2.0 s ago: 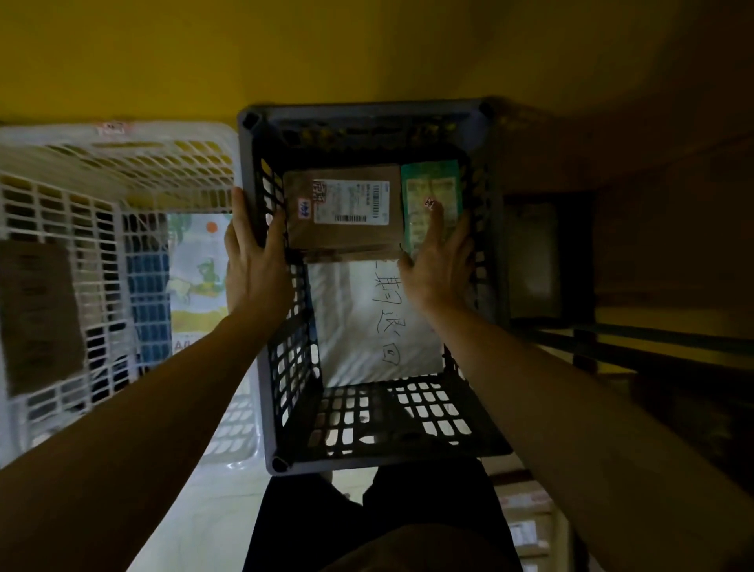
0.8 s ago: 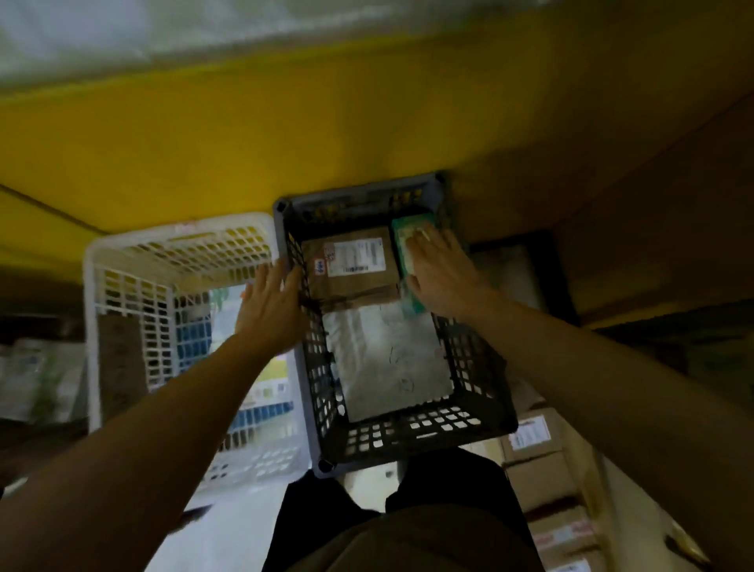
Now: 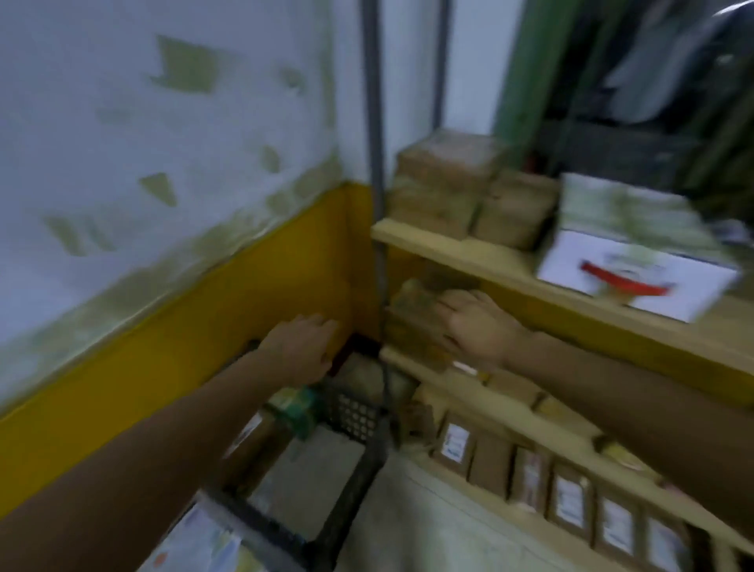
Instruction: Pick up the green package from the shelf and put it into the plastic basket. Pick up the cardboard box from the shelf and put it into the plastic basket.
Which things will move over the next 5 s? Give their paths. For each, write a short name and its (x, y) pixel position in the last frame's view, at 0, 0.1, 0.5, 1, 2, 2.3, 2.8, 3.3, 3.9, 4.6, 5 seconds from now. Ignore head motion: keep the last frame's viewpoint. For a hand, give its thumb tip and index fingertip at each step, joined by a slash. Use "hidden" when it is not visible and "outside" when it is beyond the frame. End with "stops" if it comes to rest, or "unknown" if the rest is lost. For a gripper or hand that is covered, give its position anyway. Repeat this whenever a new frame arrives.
left hand: (330, 352)/(335, 325) (401, 339)/(409, 324) outside unknown
right hand: (430, 333)/(435, 313) (516, 338)/(521, 324) outside unknown

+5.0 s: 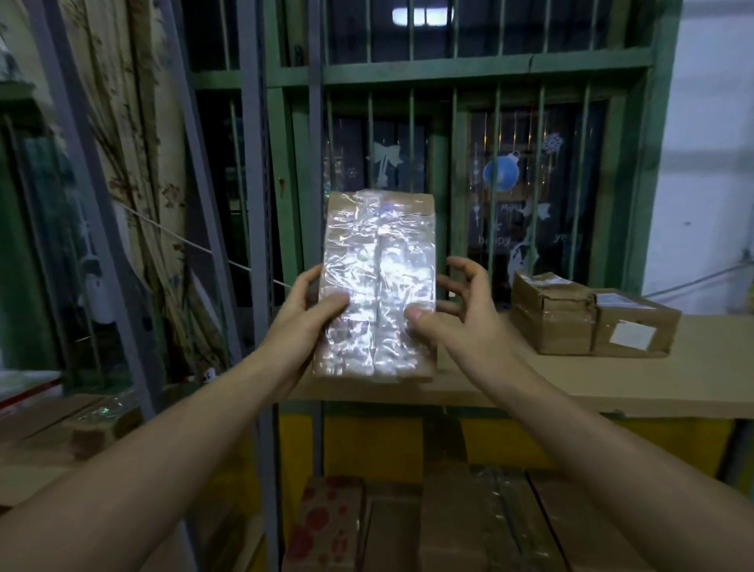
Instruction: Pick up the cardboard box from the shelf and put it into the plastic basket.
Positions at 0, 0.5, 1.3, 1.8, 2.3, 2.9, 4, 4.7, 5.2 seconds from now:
cardboard box with black handling symbols: (377, 285) (347, 326) (326, 339) stops
cardboard box with red dots: (326, 524) (326, 524) (326, 524) (326, 524) (326, 526) (326, 496) (301, 528) (303, 546) (305, 542)
left hand: (351, 290)/(333, 271) (300, 335)/(300, 317) (266, 498)/(271, 433) (307, 571)/(301, 525) (312, 552)/(301, 533) (302, 530)/(279, 515) (253, 567)/(258, 535) (236, 557)/(240, 531) outside/(259, 550)
right hand: (410, 314)/(444, 256) (353, 353)/(366, 302) (340, 426)/(349, 381) outside/(346, 532) (329, 569)/(343, 546) (360, 520)/(360, 527) (334, 534)/(326, 529) (328, 566)/(348, 533) (354, 549)/(353, 527)

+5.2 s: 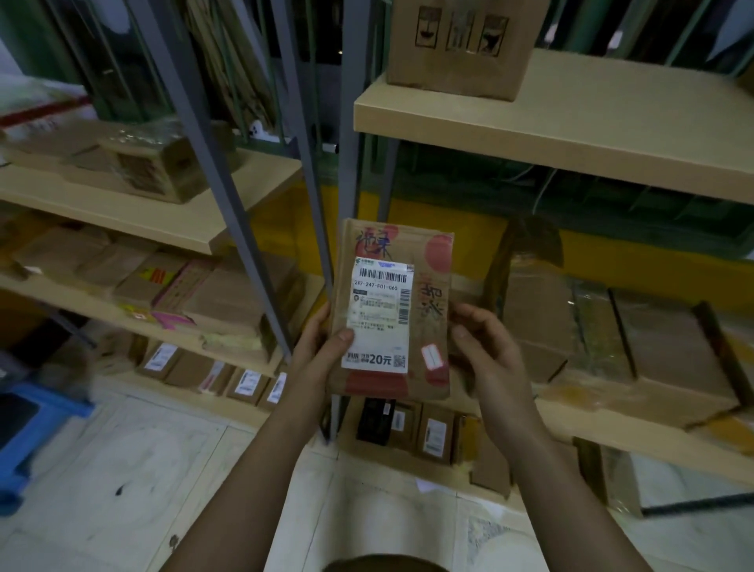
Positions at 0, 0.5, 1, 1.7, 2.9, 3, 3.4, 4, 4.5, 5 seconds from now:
cardboard box with red dots: (392, 310) (424, 311) (390, 284) (393, 291) (393, 291) (393, 291) (393, 291) (393, 291) hidden hidden
small flat cardboard box with white label: (452, 316) (452, 316) (452, 316) (450, 323) (439, 345) (441, 340) (442, 322) (286, 365) outside outside
left hand: (353, 332)/(339, 307) (384, 309)/(378, 310) (368, 322)/(364, 325) (406, 362)/(413, 357) (413, 359)/(407, 349) (411, 359)/(404, 347) (397, 341)/(399, 336) (211, 397)/(175, 373) outside outside
right hand: (452, 328)/(451, 308) (438, 331)/(450, 326) (405, 296)/(409, 300) (433, 381)/(442, 342) (467, 331)/(470, 299) (471, 324)/(474, 292) (490, 292)/(492, 266) (335, 347)/(336, 312) (19, 414)/outside outside

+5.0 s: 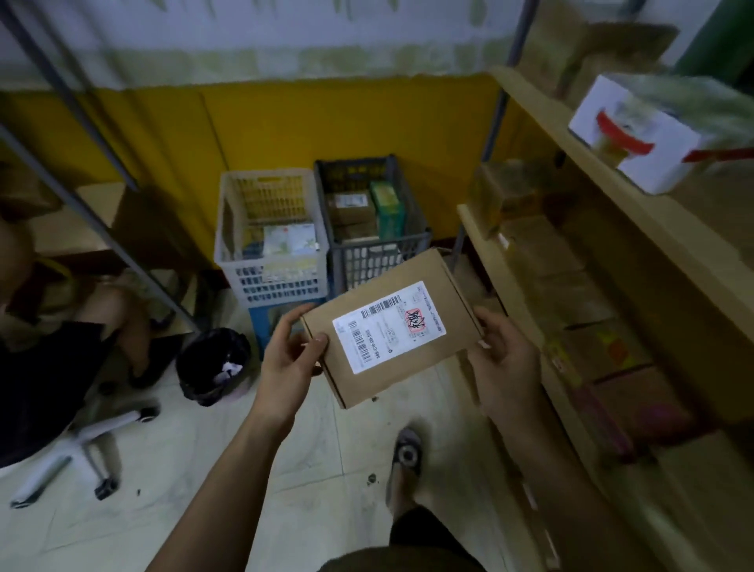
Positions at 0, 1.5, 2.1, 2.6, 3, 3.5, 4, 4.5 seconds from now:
small flat cardboard box with white label: (391, 328) (356, 161) (347, 194) (346, 196) (346, 196) (346, 196) hidden hidden
left hand: (323, 334)/(317, 310) (328, 162)/(318, 162) (326, 197)/(314, 190) (329, 196)/(311, 184) (324, 172)/(323, 159) (405, 213)/(426, 200) (602, 500)/(679, 520) outside
right hand: (468, 337)/(469, 306) (367, 171)/(368, 173) (355, 197)/(355, 203) (355, 189)/(356, 194) (378, 182)/(384, 186) (458, 263)/(487, 249) outside unknown

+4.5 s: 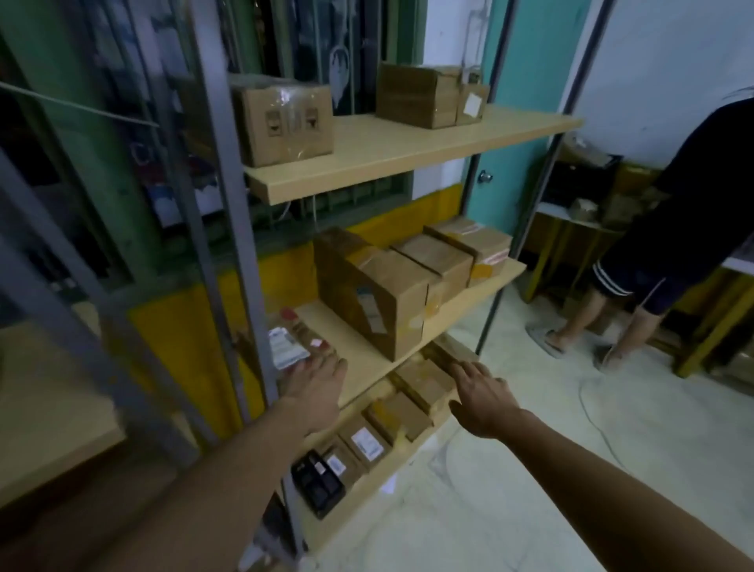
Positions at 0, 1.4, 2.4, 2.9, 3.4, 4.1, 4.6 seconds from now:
large cardboard box with yellow tape and blue-white label: (372, 291) (380, 283) (370, 274) (372, 275) (405, 267) (388, 274) (374, 270)
left hand: (331, 396)/(342, 360) (414, 264)/(362, 275) (390, 283)/(330, 260) (350, 273)/(324, 267) (399, 275)/(393, 265) (406, 247)/(369, 259) (359, 258)/(321, 260)
right hand: (447, 401)/(449, 360) (407, 283)/(389, 265) (398, 246)/(390, 261) (411, 246)/(397, 250) (417, 238)/(411, 246) (411, 239)/(393, 234) (408, 248)/(398, 251)

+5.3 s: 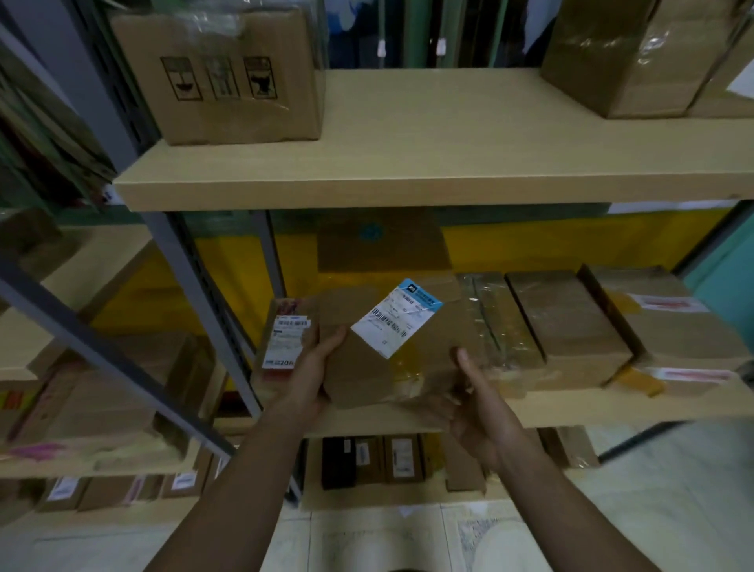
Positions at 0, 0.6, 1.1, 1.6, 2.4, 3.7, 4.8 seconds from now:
large cardboard box with yellow tape and blue-white label: (389, 314) (389, 348) stops
narrow cardboard box wrapped in shiny tape: (498, 330) (498, 330) (498, 330) (498, 330) (507, 327) (526, 281) (545, 295)
left hand: (348, 331)/(341, 319) (314, 394)/(315, 356) (316, 393)/(319, 352) (323, 360)/(315, 345) (530, 359)/(474, 318) (550, 324)/(493, 294) (540, 328)/(508, 301)
right hand: (450, 356)/(438, 362) (425, 376)/(432, 390) (434, 380)/(445, 402) (472, 385)/(494, 382) (552, 346)/(548, 329) (566, 319)/(557, 313) (562, 300)/(551, 278)

